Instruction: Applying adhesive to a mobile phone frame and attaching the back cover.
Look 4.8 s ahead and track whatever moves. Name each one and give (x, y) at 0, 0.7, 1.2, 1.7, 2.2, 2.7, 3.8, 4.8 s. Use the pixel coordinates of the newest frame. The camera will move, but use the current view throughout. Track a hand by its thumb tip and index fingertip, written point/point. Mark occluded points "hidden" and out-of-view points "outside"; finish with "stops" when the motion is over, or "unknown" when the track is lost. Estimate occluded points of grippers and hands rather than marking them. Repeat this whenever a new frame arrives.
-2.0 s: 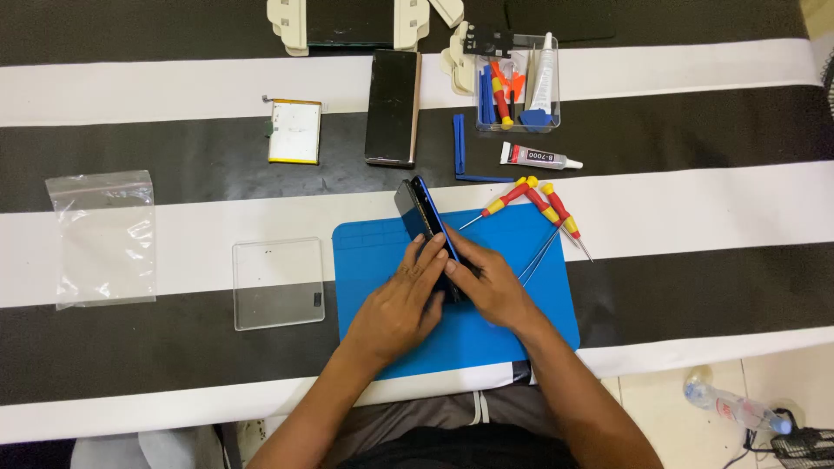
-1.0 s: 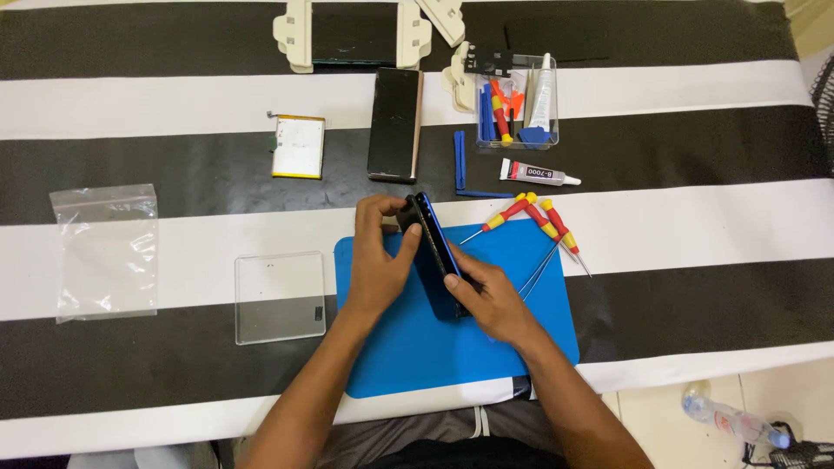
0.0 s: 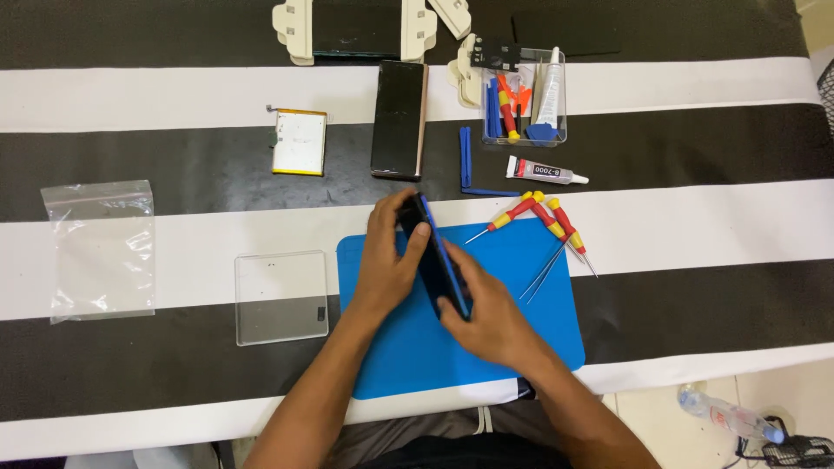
blue Vivo smartphone: (435, 257) (396, 266) (396, 268) (404, 280) (424, 312) (422, 311) (430, 314) (435, 283)
blue triangular opening pick: hidden hidden (502, 329) (475, 302) (467, 246) (465, 247) (468, 244) (506, 271)
left hand: (426, 220)/(414, 188) (340, 226)/(406, 205) (338, 220)/(405, 227) (359, 236)/(448, 261) (406, 275)/(480, 312) (397, 269)/(479, 316) (414, 272)/(483, 310) (466, 278)/(424, 216)
right hand: (439, 304)/(443, 238) (479, 301)/(501, 284) (488, 334)/(489, 328) (499, 310)/(467, 298) (479, 239)/(461, 229) (480, 242)/(464, 234) (475, 235)/(453, 226) (458, 333)/(465, 274)

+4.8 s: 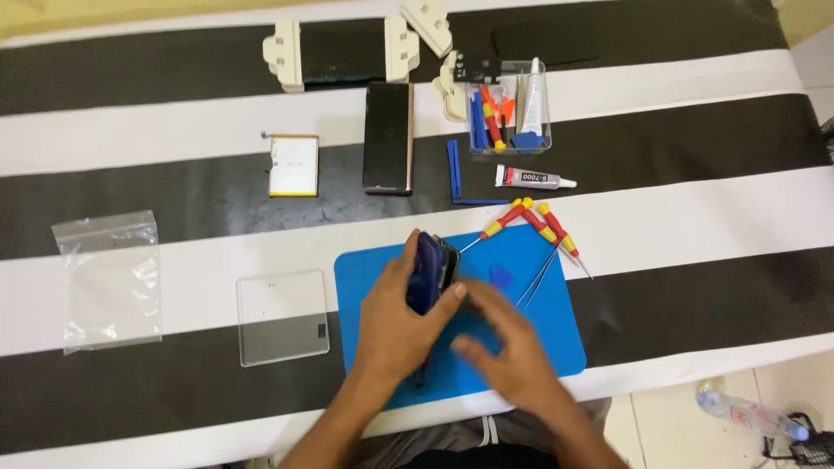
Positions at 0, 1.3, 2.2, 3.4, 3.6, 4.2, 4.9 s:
blue Vivo smartphone: (430, 293) (413, 304) (436, 295) (426, 302) (426, 304) (431, 308) (425, 311)
left hand: (459, 286)/(416, 228) (428, 298)/(373, 238) (462, 293)/(402, 238) (397, 234)/(396, 261) (398, 237)/(396, 265) (407, 242)/(405, 266) (416, 246)/(416, 257)
right hand: (455, 341)/(460, 282) (443, 329)/(436, 290) (459, 250)/(450, 247) (447, 240)/(438, 254) (441, 238)/(437, 255) (433, 242)/(436, 259) (436, 254)/(446, 283)

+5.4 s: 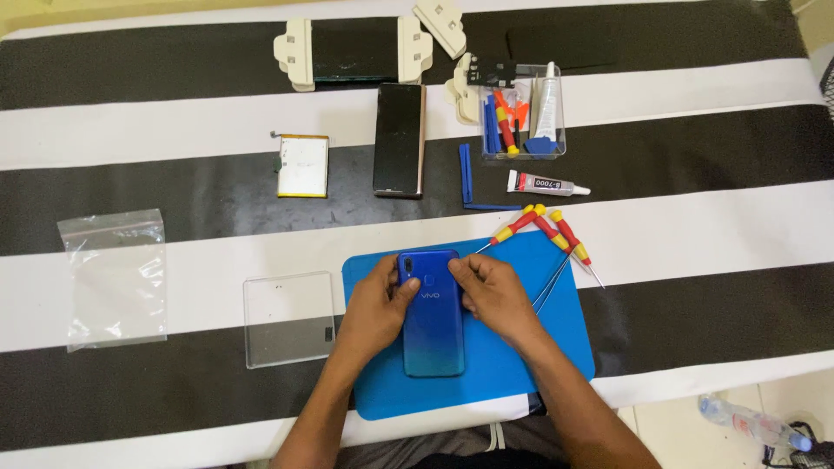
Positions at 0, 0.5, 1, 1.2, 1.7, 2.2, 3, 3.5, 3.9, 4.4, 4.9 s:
blue Vivo smartphone: (431, 313) (429, 309) (426, 305) (428, 304) (422, 302) (429, 296) (431, 316) (433, 331) (435, 331) stops
left hand: (416, 276)/(415, 259) (401, 294)/(408, 304) (399, 287)/(404, 310) (405, 298)/(409, 313) (412, 317)/(412, 319) (432, 346)/(430, 371) (411, 330)/(399, 358) (417, 327)/(427, 314) (414, 320)/(425, 317) (415, 286)/(414, 311) (414, 282)/(413, 312)
right hand: (450, 259)/(451, 286) (451, 292)/(454, 312) (453, 299)/(452, 324) (454, 315)/(474, 338) (447, 334)/(460, 343) (451, 329)/(463, 344) (454, 310)/(444, 322) (450, 303)/(458, 326) (444, 295)/(443, 314) (445, 265)/(443, 294) (441, 268)/(426, 293)

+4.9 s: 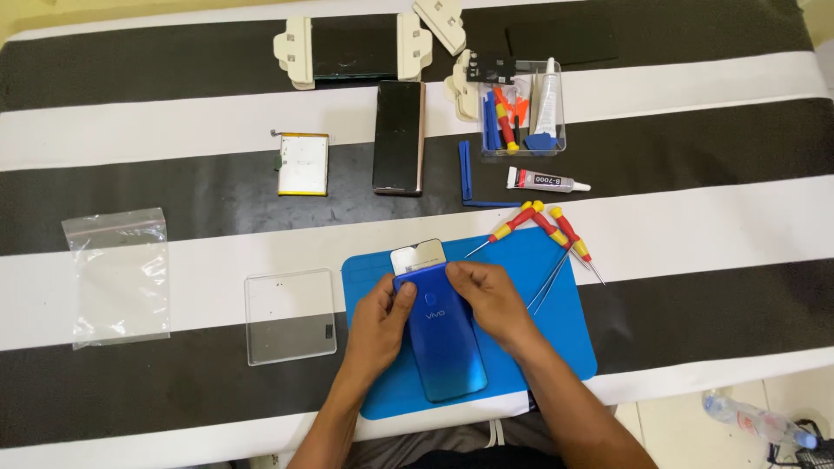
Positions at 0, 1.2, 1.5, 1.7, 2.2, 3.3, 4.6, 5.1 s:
blue Vivo smartphone: (439, 331) (429, 314) (428, 313) (428, 310) (426, 308) (428, 294) (425, 308) (425, 315)
left hand: (412, 279)/(412, 309) (398, 305)/(388, 320) (396, 304)/(388, 319) (395, 302)/(388, 317) (392, 301)/(396, 312) (424, 353)/(406, 354) (399, 265)/(405, 242) (404, 270)/(416, 245)
right hand: (439, 265)/(424, 290) (453, 315)/(472, 337) (449, 321)/(463, 337) (451, 328)/(465, 339) (444, 341)/(427, 318) (439, 345)/(428, 298) (426, 314)/(429, 307) (424, 350)/(424, 299)

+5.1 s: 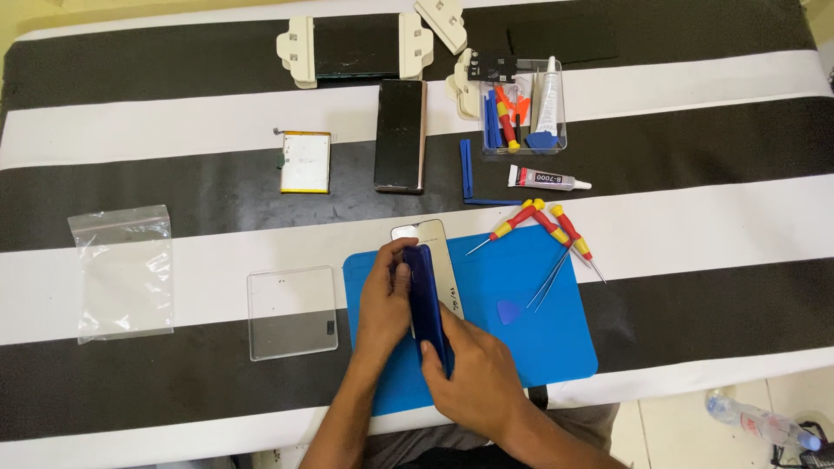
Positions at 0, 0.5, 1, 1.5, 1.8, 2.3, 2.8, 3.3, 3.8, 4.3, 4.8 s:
blue Vivo smartphone: (426, 310) (437, 299) (434, 292) (430, 280) (425, 280) (425, 270) (426, 284) (417, 323) (426, 316) (421, 310) (422, 318)
left hand: (405, 265)/(417, 241) (392, 277)/(388, 242) (398, 281)/(374, 242) (405, 270)/(389, 242) (439, 285)/(375, 245) (462, 274)/(393, 238) (450, 296)/(393, 243) (417, 330)/(433, 285) (437, 330)/(417, 270) (410, 297)/(437, 281) (424, 312)/(422, 266)
right hand: (424, 344)/(425, 295) (478, 314)/(469, 289) (469, 314)/(468, 285) (452, 307)/(465, 270) (447, 317)/(456, 276) (487, 323)/(477, 296) (489, 322)/(482, 298) (452, 292)/(458, 253) (453, 285)/(461, 251) (499, 250)/(501, 227) (514, 335)/(505, 289)

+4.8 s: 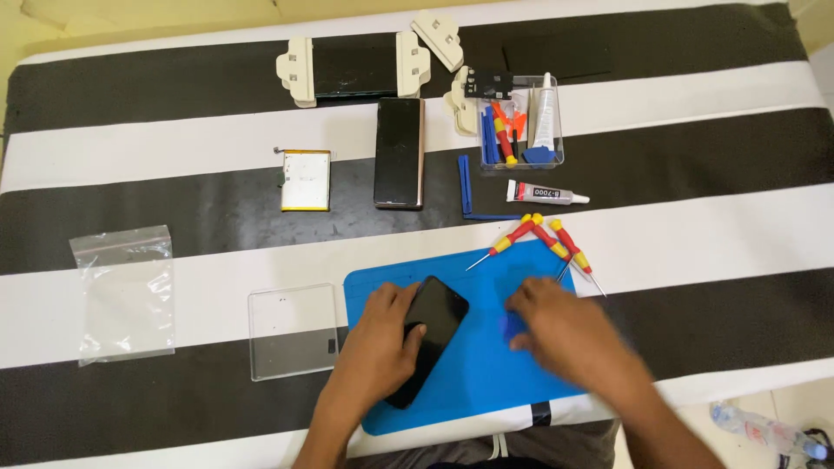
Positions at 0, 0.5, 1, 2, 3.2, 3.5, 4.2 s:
blue triangular opening pick: (513, 326) (493, 311) (452, 284) (452, 284) (500, 314) stops
red and yellow screwdriver: (504, 242) (504, 242) (504, 242) (504, 242) (504, 242) (508, 246) (567, 213)
left hand: (425, 330)/(422, 283) (454, 337)/(416, 279) stops
right hand: (516, 350)/(506, 304) (493, 311)/(483, 310) (452, 275)/(450, 264) (448, 274)/(447, 274) (554, 251)/(547, 235) (526, 239)/(521, 226) (572, 220)/(573, 211)

